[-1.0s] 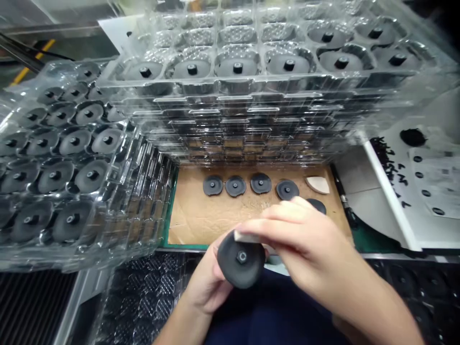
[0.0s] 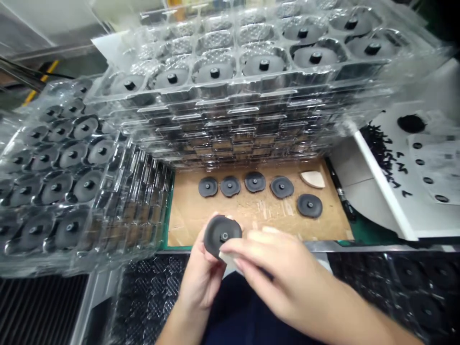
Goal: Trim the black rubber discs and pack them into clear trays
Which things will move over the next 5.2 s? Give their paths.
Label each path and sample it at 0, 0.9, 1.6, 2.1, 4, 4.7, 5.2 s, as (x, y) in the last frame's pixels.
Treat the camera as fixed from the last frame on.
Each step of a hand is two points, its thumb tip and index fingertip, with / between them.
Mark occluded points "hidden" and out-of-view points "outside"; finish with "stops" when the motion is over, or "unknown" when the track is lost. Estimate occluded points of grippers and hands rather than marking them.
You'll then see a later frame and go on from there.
black rubber disc: (223, 237) (251, 255) (237, 233) (217, 239) (217, 16) (255, 38) (255, 38)
cream wedge sponge: (231, 260) (230, 235) (271, 219) (260, 226) (235, 219) stops
left hand: (232, 239)/(225, 213) (257, 256)/(257, 223) (224, 236)/(236, 216) (196, 250)/(212, 220) (229, 5)/(226, 29) unknown
right hand: (227, 252)/(209, 251) (263, 223)/(239, 234) (265, 223)/(253, 210) (253, 219)/(247, 214) unknown

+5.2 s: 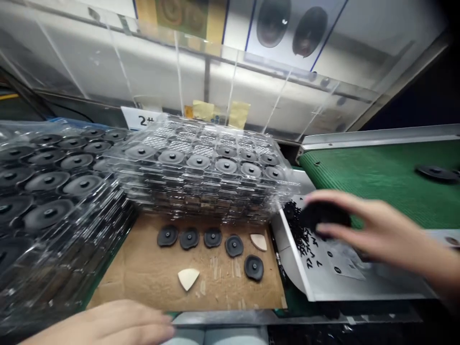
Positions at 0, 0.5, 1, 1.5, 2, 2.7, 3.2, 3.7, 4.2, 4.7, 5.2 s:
black rubber disc: (292, 226) (197, 308) (168, 280) (146, 266) (155, 273) (176, 292) (190, 275) (191, 270) (186, 278) (175, 277) (177, 280)
cream wedge sponge: (188, 278) (188, 278) (188, 278) (183, 287) (143, 274) (196, 287) (224, 280) (231, 273) (204, 268) (209, 260) (182, 287)

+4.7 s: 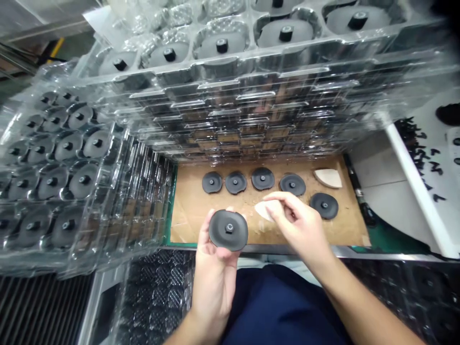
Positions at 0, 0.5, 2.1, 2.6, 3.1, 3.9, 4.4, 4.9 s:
black rubber disc: (229, 230) (233, 236) (220, 259) (238, 282) (237, 268) (236, 250) (230, 260) (224, 254)
cream wedge sponge: (267, 209) (243, 256) (218, 294) (254, 272) (235, 233) (265, 207) (238, 233) (207, 231)
left hand: (228, 242)/(214, 213) (239, 252)/(221, 216) (229, 276)/(228, 232) (232, 289)/(239, 240) unknown
right hand: (267, 215)/(261, 213) (248, 255)/(229, 250) (214, 279)/(195, 279) (263, 286)/(241, 280) (247, 250)/(226, 245) (264, 208)/(255, 202) (242, 238)/(220, 239) (230, 241)/(205, 235)

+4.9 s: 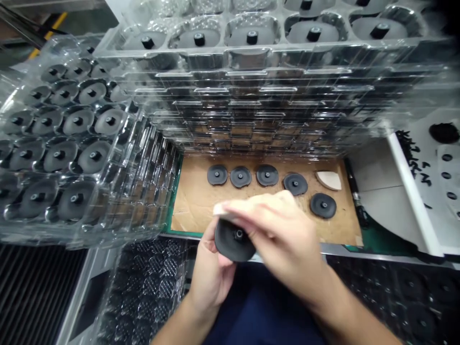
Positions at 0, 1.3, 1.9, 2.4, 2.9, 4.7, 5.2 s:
black rubber disc: (236, 237) hidden (249, 258) (259, 252) (264, 247) (236, 241) (217, 250)
cream wedge sponge: (224, 211) (227, 241) (295, 228) (264, 233) (321, 231) (275, 229) (208, 231)
right hand: (248, 220)/(224, 214) (262, 233)/(238, 240) (293, 231)/(282, 216) (290, 256)/(270, 233) (326, 231)/(314, 210) (274, 231)/(265, 221) (224, 255)/(205, 242)

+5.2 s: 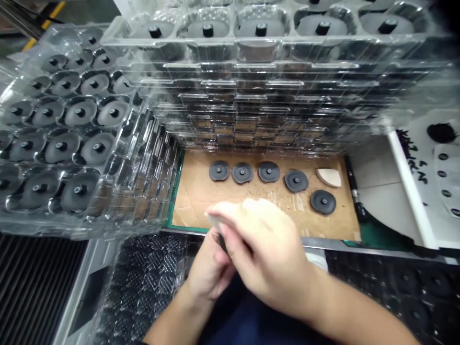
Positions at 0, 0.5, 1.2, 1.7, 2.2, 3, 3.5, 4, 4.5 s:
black rubber disc: (224, 241) (234, 246) (247, 251) (256, 235) (259, 228) (251, 245) (240, 242) (241, 233) (226, 232)
cream wedge sponge: (216, 221) (222, 249) (257, 251) (281, 218) (253, 239) (233, 222) (271, 220) (211, 255) (254, 254)
right hand: (233, 244)/(213, 232) (244, 236)/(222, 245) (292, 247)/(262, 239) (277, 216)/(267, 212) (272, 252)/(253, 237) (258, 223)/(235, 227) (274, 220)/(265, 211) (242, 243)/(219, 244) (254, 245)/(246, 242)

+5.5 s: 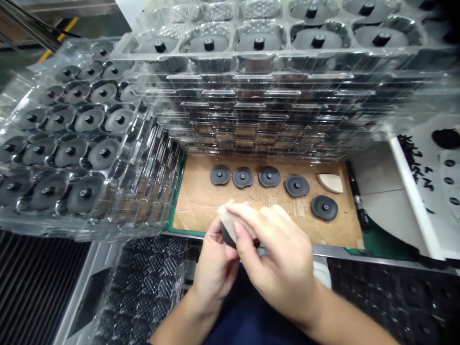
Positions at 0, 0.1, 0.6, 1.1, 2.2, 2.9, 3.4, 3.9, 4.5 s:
black rubber disc: (231, 236) (233, 229) (242, 236) (242, 240) (249, 258) (240, 238) (229, 241) (229, 224) (253, 233)
cream wedge sponge: (230, 221) (251, 257) (247, 229) (262, 257) hidden (266, 227) (228, 222) (263, 219) hidden
left hand: (241, 246)/(232, 206) (230, 249)/(224, 203) (244, 246)/(239, 209) (236, 255)/(242, 213) (242, 261)/(248, 223) (226, 249)/(232, 213) (232, 241)/(236, 210) (214, 236)/(219, 201) (264, 254)/(214, 220)
right hand: (246, 234)/(229, 219) (256, 243)/(238, 236) (271, 245)/(254, 219) (266, 260)/(246, 255) (271, 248)/(238, 251) (270, 224)/(261, 219) (245, 240)/(226, 231) (267, 215)/(261, 208) (278, 225)/(268, 223)

